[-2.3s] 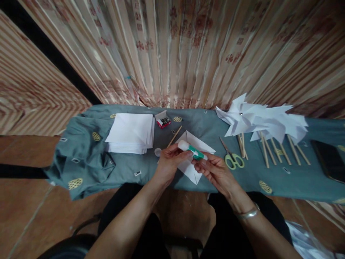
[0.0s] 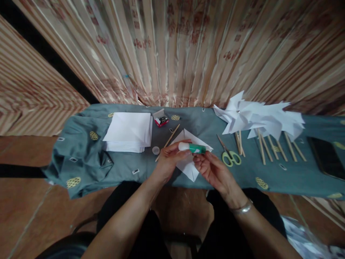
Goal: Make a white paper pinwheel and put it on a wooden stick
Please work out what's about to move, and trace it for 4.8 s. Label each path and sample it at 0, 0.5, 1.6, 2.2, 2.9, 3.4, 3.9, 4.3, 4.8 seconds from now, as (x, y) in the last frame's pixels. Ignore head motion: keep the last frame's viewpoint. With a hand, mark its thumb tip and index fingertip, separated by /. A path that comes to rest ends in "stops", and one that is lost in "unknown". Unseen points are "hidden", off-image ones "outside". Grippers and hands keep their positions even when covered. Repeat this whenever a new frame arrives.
green and white glue stick: (195, 148) (214, 145) (198, 146) (194, 148) (193, 151) (194, 153) (197, 153) (198, 151) (196, 150)
left hand: (193, 152)/(191, 144) (190, 162)/(193, 150) (190, 170)/(191, 159) stops
right hand: (203, 153)/(199, 152) (216, 143)/(215, 144) (191, 150)/(194, 146) (188, 152)/(190, 147) (188, 156)/(187, 150) (190, 157)/(189, 152) (192, 157)/(191, 151) (193, 156)/(193, 149) (192, 154)/(192, 148)

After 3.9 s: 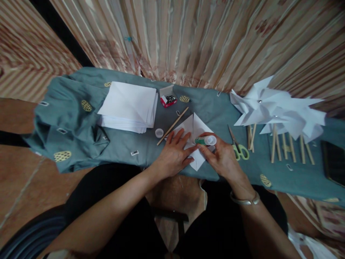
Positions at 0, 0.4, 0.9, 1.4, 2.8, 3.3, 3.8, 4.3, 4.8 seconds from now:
green and white glue stick: (205, 141) (206, 139) (205, 137) (203, 137) (210, 136) (203, 140) (199, 143) (195, 144) (190, 147)
translucent white glue stick cap: (159, 133) (159, 133) (159, 133) (159, 133) hidden (157, 133) (172, 139) (174, 142) (175, 147)
left hand: (192, 159)/(198, 147) (192, 160)/(197, 148) (193, 160)/(197, 148) (192, 160)/(197, 148) (176, 140)/(174, 124) (160, 136)/(162, 128) (173, 144)/(176, 131) (175, 145)/(179, 138) (178, 150)/(183, 142)
right hand: (200, 145)/(199, 138) (200, 143)/(200, 136) (199, 141)/(200, 135) (197, 141)/(198, 134) (217, 137)/(213, 135) (211, 145)/(207, 139) (205, 148)/(202, 139) (199, 149)/(198, 140) (196, 149)/(193, 143)

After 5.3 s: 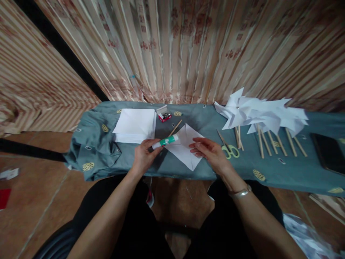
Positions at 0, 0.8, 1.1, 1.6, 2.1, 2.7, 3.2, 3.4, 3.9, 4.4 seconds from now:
green and white glue stick: (168, 141) (161, 138) stops
white slit paper square (pinwheel piece): (188, 145) (188, 145) (189, 140) (188, 136) stops
left hand: (163, 147)/(162, 142) (173, 156)/(177, 147) (185, 162)/(189, 159) (184, 155)/(187, 154) (184, 152)/(186, 148) (185, 152)/(186, 150) (185, 152)/(187, 152) stops
right hand: (196, 144)/(193, 141) (199, 164)/(190, 155) (201, 163)/(189, 153) (192, 153)/(190, 153) (191, 151)/(189, 152) (192, 149)/(189, 150) (191, 150)/(187, 147) stops

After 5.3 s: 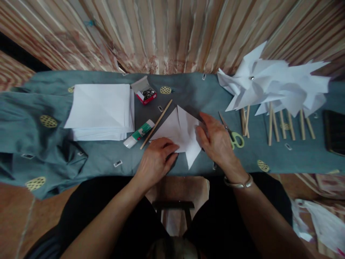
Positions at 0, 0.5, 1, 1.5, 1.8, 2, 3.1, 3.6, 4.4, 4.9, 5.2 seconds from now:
white slit paper square (pinwheel piece): (181, 135) (193, 142) (193, 143) (191, 142) (190, 141) stops
left hand: (176, 153)/(179, 149) (175, 146)/(184, 141) (192, 168)/(194, 161) (187, 160)/(189, 157) (185, 159)/(189, 152) (186, 159)/(190, 152) (185, 157)/(189, 157) (185, 157)/(189, 157) (187, 159)/(187, 157) (185, 160)/(186, 157) (182, 160)/(185, 155)
right hand: (200, 128)/(199, 114) (215, 149)/(215, 138) (214, 163)/(201, 156) (198, 151)/(196, 151) (197, 150)/(194, 152) (197, 150)/(195, 153) (194, 148)/(192, 150) (194, 149)/(187, 144) (189, 148)/(183, 146) (204, 137)/(192, 131) (203, 129)/(198, 119)

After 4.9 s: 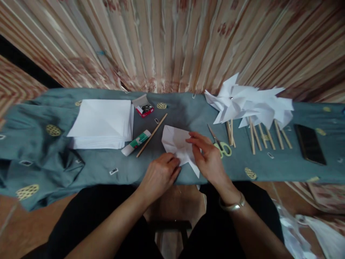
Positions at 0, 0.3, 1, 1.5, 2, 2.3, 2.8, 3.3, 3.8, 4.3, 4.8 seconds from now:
white slit paper square (pinwheel piece): (180, 147) (182, 148) (183, 155) (183, 154) (182, 155) (180, 154) (181, 153) stops
left hand: (179, 168)/(180, 165) (176, 168)/(179, 163) (186, 185)/(186, 173) (185, 181)/(184, 172) (183, 175)/(185, 171) (180, 172)/(184, 162) (181, 172)/(184, 169) (180, 170)/(183, 167) stops
right hand: (194, 146)/(184, 141) (194, 139)/(190, 130) (204, 169)/(193, 163) (201, 179)/(188, 165) (189, 167)/(185, 166) (185, 162)/(183, 161) (185, 162)/(184, 161) (187, 161)/(182, 160) (186, 161)/(180, 159) (186, 160)/(178, 156) (185, 161)/(175, 156)

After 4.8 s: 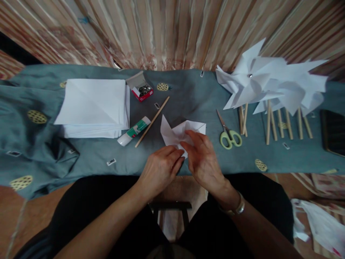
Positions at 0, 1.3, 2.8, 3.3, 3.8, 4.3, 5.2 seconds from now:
white slit paper square (pinwheel piece): (183, 140) (184, 143) (186, 150) (186, 149) (185, 148) stops
left hand: (182, 159)/(185, 156) (176, 161)/(180, 156) (183, 170)/(185, 165) (180, 167)/(183, 160) (180, 165)/(186, 161) stops
right hand: (188, 151)/(177, 146) (207, 136)/(201, 125) (200, 173)/(194, 171) (195, 160)/(192, 160) (188, 152)/(188, 154) (187, 154)/(186, 150) (188, 154)/(183, 150)

